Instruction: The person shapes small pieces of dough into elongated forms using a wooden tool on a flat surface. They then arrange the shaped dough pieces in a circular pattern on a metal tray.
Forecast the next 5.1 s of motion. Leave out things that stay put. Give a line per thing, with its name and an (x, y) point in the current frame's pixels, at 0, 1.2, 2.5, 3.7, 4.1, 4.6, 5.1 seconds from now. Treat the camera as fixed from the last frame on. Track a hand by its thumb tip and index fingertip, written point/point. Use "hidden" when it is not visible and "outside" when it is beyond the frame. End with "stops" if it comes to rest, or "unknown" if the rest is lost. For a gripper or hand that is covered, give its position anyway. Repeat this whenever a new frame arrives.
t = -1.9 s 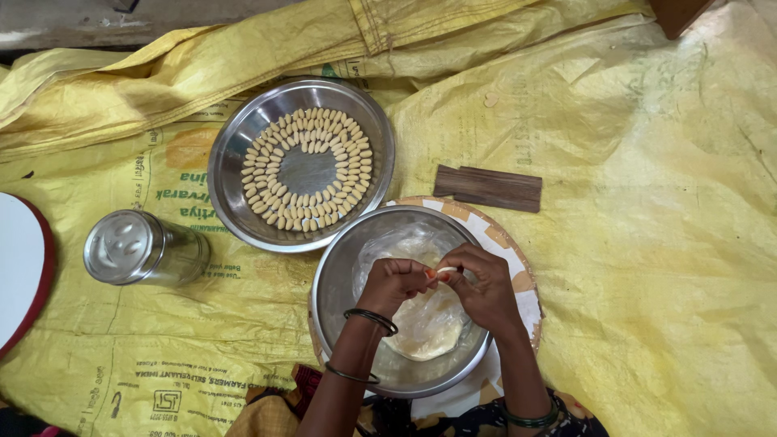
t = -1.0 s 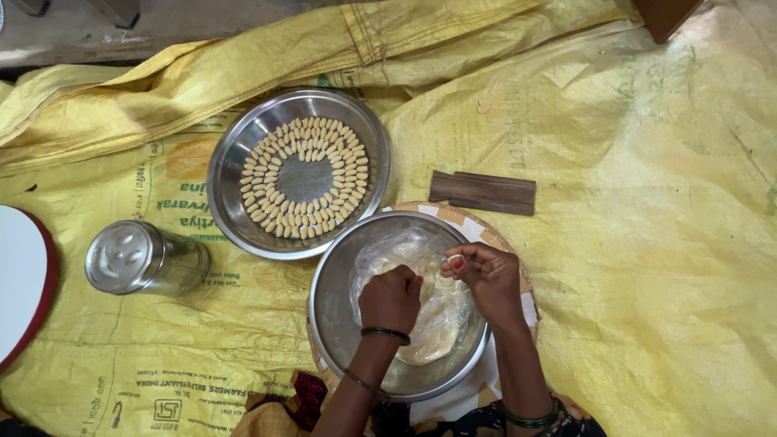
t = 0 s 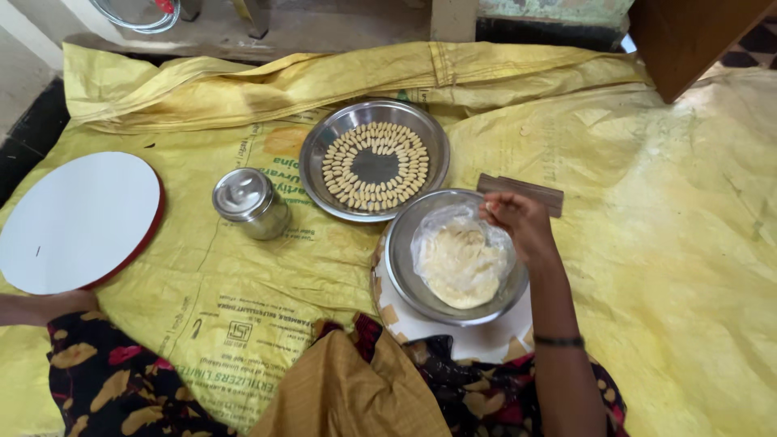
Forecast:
steel bowl with dough: (458, 256) (458, 256) (437, 265) (424, 267) stops
left hand: (306, 411)/(298, 404) outside/(287, 418) (411, 232)/(396, 201) (401, 217)/(407, 209) (403, 220)/(411, 208) (407, 216)/(412, 206) (411, 208)/(411, 195)
right hand: (494, 206)/(490, 200) outside (442, 288)/(440, 281) (426, 264)/(418, 268) (420, 269)/(419, 270) (421, 262)/(414, 270) (416, 264)/(412, 267)

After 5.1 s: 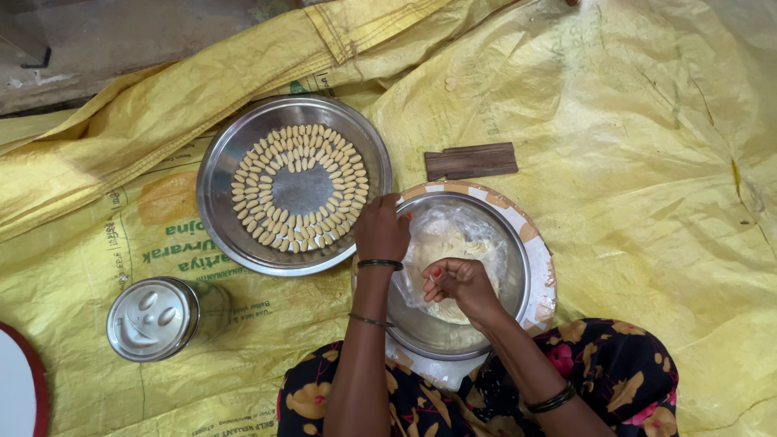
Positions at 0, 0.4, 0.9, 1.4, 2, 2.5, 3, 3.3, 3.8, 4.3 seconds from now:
small dough piece: (431, 278) (449, 253) (455, 250) (469, 244) (485, 237) (466, 247) (466, 244) (469, 248) (460, 252) (460, 251)
left hand: (406, 213)/(399, 197) (444, 232)/(436, 241) (456, 246)/(453, 259) (459, 243)/(459, 251) (450, 243)/(451, 243) (449, 245)/(455, 238) (456, 246)/(455, 237) (447, 244)/(457, 230) stops
right hand: (433, 272)/(426, 276) (448, 265)/(443, 250) (459, 253)/(454, 242) (466, 248)/(466, 241) (486, 238)/(477, 233) (469, 249)/(463, 241) (471, 245)/(461, 237) (472, 244)/(467, 238) (463, 256)/(462, 244) (464, 258)/(461, 242)

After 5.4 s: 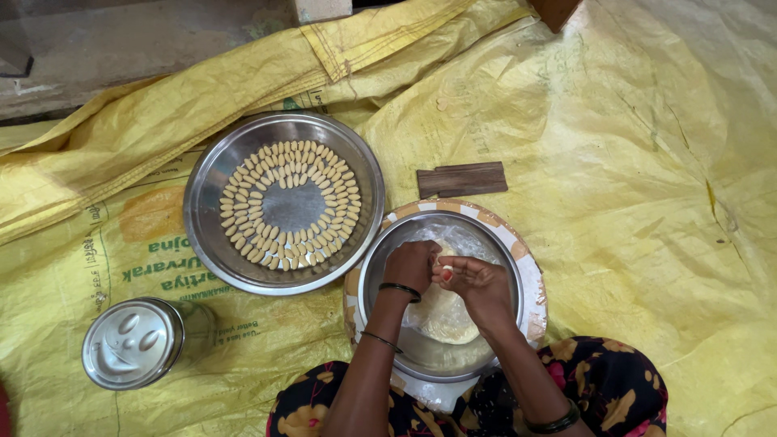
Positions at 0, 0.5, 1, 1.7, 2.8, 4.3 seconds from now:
steel bowl with dough: (442, 295) (442, 295) (437, 290) (412, 270) (409, 264) (418, 214)
ridged wooden board: (461, 180) (461, 180) (461, 180) (461, 180) (451, 178) (509, 260)
small dough piece: (447, 269) (444, 269) (442, 270) (487, 224) hidden hidden
left hand: (435, 267)/(438, 250) (429, 254)/(435, 251) (406, 228)/(388, 209) (362, 216)/(354, 217) (398, 220)/(386, 190) (354, 227)/(335, 224)
right hand: (444, 279)/(440, 262) (451, 268)/(443, 261) (442, 269)/(435, 264) (489, 221)/(484, 220) (446, 195)/(452, 169) (514, 239)/(503, 245)

